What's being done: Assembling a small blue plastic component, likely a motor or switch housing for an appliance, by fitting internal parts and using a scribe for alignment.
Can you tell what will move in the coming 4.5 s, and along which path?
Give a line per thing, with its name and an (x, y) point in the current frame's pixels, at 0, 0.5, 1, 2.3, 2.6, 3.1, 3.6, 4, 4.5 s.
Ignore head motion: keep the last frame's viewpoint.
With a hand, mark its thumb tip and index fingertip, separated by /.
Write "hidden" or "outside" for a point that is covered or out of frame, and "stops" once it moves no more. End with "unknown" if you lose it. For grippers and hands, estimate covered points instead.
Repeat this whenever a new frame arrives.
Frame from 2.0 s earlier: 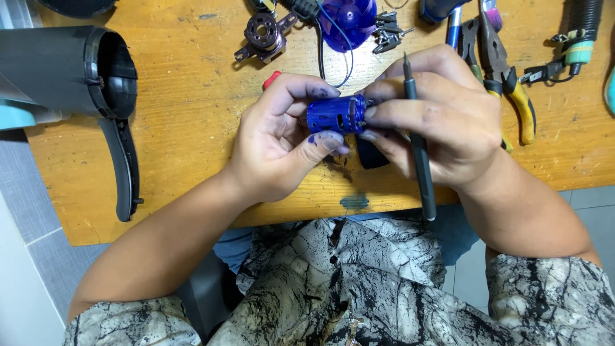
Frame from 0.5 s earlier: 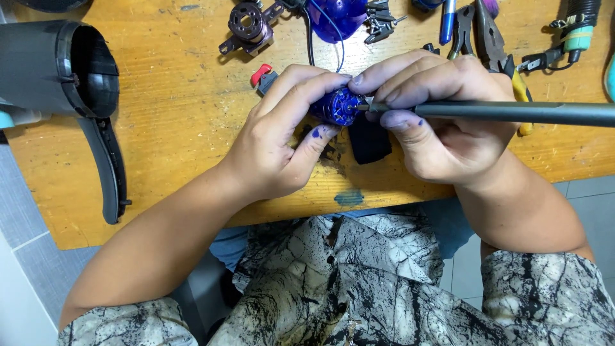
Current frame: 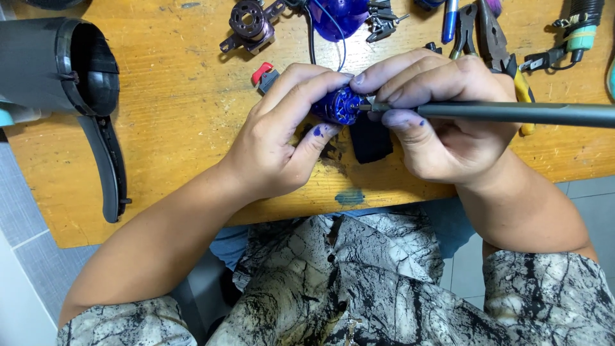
blue cylindrical motor: (338, 105) (341, 104) (334, 107) (340, 107) (337, 105) (338, 110) (333, 97) (319, 75) (330, 91)
dark grey precision screwdriver: (500, 112) (514, 122) (421, 128) (415, 119) (409, 123) (397, 130) (409, 112) (421, 104) (516, 113)
left hand: (332, 118)/(343, 78) (338, 129)/(351, 82) (339, 128)/(348, 89) (335, 124)/(351, 99) (327, 117)/(351, 92) (331, 120)/(352, 92) (331, 114)/(336, 58) (324, 104)/(323, 49) (336, 121)/(334, 68)
right hand: (396, 113)/(403, 103) (423, 94)/(421, 81) (376, 94)/(376, 84) (355, 122)/(387, 87) (348, 140)/(377, 91) (350, 143)/(369, 103) (362, 140)/(387, 79) (372, 100)/(391, 54) (485, 80)/(501, 61)

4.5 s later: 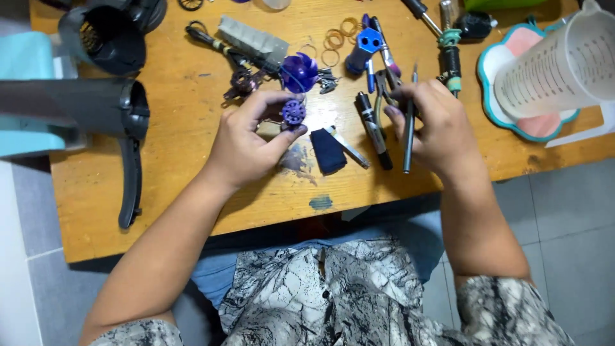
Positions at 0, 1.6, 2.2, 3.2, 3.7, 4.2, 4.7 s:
blue cylindrical motor: (293, 113) (318, 81) (306, 91) (307, 101) (287, 111) (298, 112) (269, 82)
dark grey precision screwdriver: (410, 123) (387, 83) stops
right hand: (391, 108)/(397, 96) (322, 94)/(322, 68) (316, 104)/(312, 63) (317, 114)/(315, 80) (328, 94)/(325, 68) (311, 119)/(307, 93) (324, 83)/(314, 55)

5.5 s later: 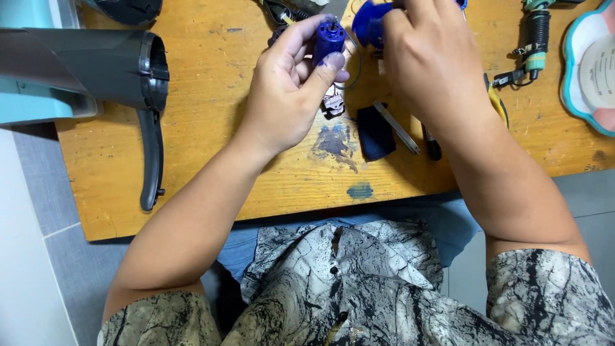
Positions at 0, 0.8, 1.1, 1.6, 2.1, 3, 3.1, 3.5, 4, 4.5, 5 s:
blue cylindrical motor: (329, 43) (340, 72) (333, 72) (302, 43) (344, 88) (402, 46) (405, 43) (405, 45) (393, 61) (389, 59) (376, 59)
blue fan impeller: (373, 25) (363, 26) (379, 18) (370, 77) (379, 79) stops
blue-purple motor mount with arms: (285, 41) (285, 41) (285, 41) (285, 41) (285, 41) (284, 35) (285, 24) (330, 56) (329, 67) (337, 74) (334, 59)
left hand: (340, 60)/(332, 19) (341, 68)/(354, 73) (338, 69)/(336, 56) (317, 55)/(300, 27) (354, 102)/(344, 70) (289, 50)/(283, 2) (296, 36)/outside (310, 49)/(333, 33) (304, 55)/(335, 32) (309, 64)/(338, 41) (330, 69)/(332, 34)
right hand: (404, 28)/(402, 33) (372, 51)/(369, 8) (388, 32)/outside (381, 99)/(388, 55) (425, 49)/(421, 21) (404, 67)/(393, 41) (409, 63)/(397, 28) (414, 61)/(423, 8) (417, 60)/(397, 32) (401, 71)/(393, 34) (387, 75)/(393, 34)

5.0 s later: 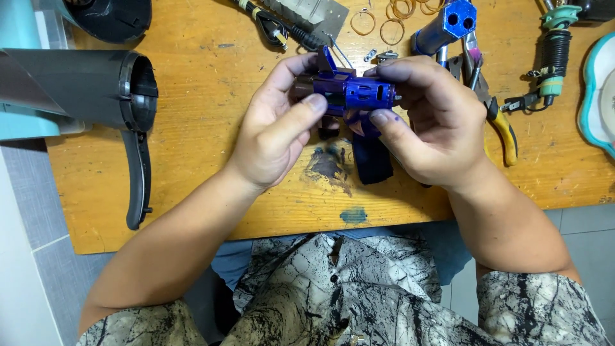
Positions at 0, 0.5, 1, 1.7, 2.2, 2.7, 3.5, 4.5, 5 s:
blue cylindrical motor: (368, 93) (361, 101) (356, 103) (355, 101) (352, 104) (346, 105) (352, 111) (346, 114) (345, 114)
blue-purple motor mount with arms: (324, 90) (316, 99) (313, 104) (321, 104) (325, 108) (322, 107) (328, 110) stops
left hand: (318, 102)/(324, 61) (338, 117)/(329, 78) (343, 119)/(327, 73) (341, 128)/(333, 71) (343, 131)/(337, 75) (342, 126)/(337, 77) (341, 135)/(343, 82) (336, 135)/(346, 84) (336, 132)/(344, 84)
right hand: (379, 112)/(386, 69) (368, 117)/(374, 77) (365, 127)/(376, 73) (374, 114)/(370, 78) (370, 116)/(365, 81) (370, 114)/(367, 82) (371, 122)/(380, 82) (355, 127)/(358, 97) (350, 129)/(355, 99)

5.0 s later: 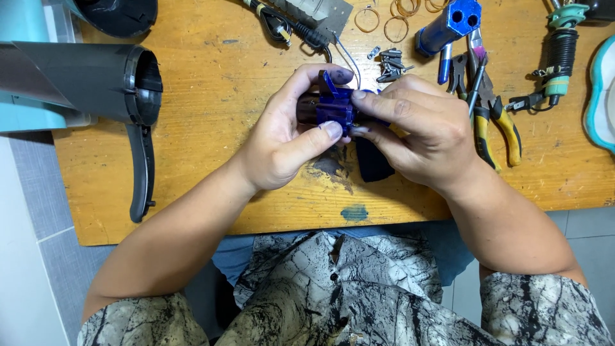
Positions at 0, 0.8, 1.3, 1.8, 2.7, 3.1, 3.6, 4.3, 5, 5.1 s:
blue cylindrical motor: (347, 111) hidden hidden hidden hidden hidden hidden (363, 96) (372, 99) (373, 99)
blue-purple motor mount with arms: (328, 109) (325, 110) (343, 96) (354, 95) (352, 98) (352, 101) (344, 88) (353, 86) (371, 96) (371, 96)
left hand: (338, 128)/(347, 80) (348, 138)/(322, 85) (347, 132)/(329, 71) (350, 130)/(340, 59) (350, 127)/(338, 66) (349, 126)/(336, 68) (343, 115)/(332, 62) (320, 95)/(331, 65) (337, 111)/(343, 101) (339, 113)/(340, 108)
right hand: (353, 125)/(357, 96) (361, 130)/(356, 96) (358, 129)/(351, 77) (370, 119)/(367, 70) (364, 121)/(365, 74) (364, 121)/(367, 79) (357, 121)/(363, 86) (367, 118)/(378, 78) (375, 127)/(413, 73) (375, 129)/(413, 75)

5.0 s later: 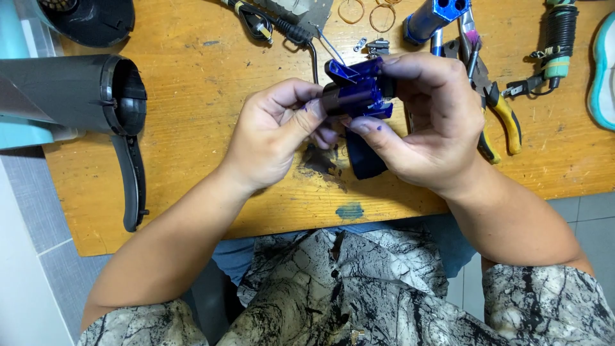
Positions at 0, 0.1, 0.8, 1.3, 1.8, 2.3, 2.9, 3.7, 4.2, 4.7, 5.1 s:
blue cylindrical motor: (356, 95) (357, 95) (367, 97) hidden hidden hidden (364, 102) (365, 105) hidden hidden hidden
blue-purple motor mount with arms: (356, 92) (355, 92) (354, 97) (356, 96) (353, 96) (354, 95) (351, 99) (352, 103) (350, 122) (356, 133) (356, 129)
left hand: (322, 110)/(328, 98) (323, 111)/(325, 106) (322, 114)/(327, 106) (325, 114)/(331, 107) (324, 113)/(325, 112) (326, 115)/(328, 113) (332, 131)/(334, 90) (334, 135)/(336, 102) (332, 136)/(325, 101) (323, 148)/(324, 111) (324, 145)/(324, 104)
right hand: (361, 125)/(397, 66) (361, 127)/(397, 68) (360, 135)/(402, 84) (360, 130)/(392, 92) (355, 129)/(385, 89) (357, 127)/(390, 84) (352, 139)/(390, 92) (353, 138)/(383, 109) (374, 147)/(381, 123) (379, 150)/(382, 131) (380, 146)/(386, 120)

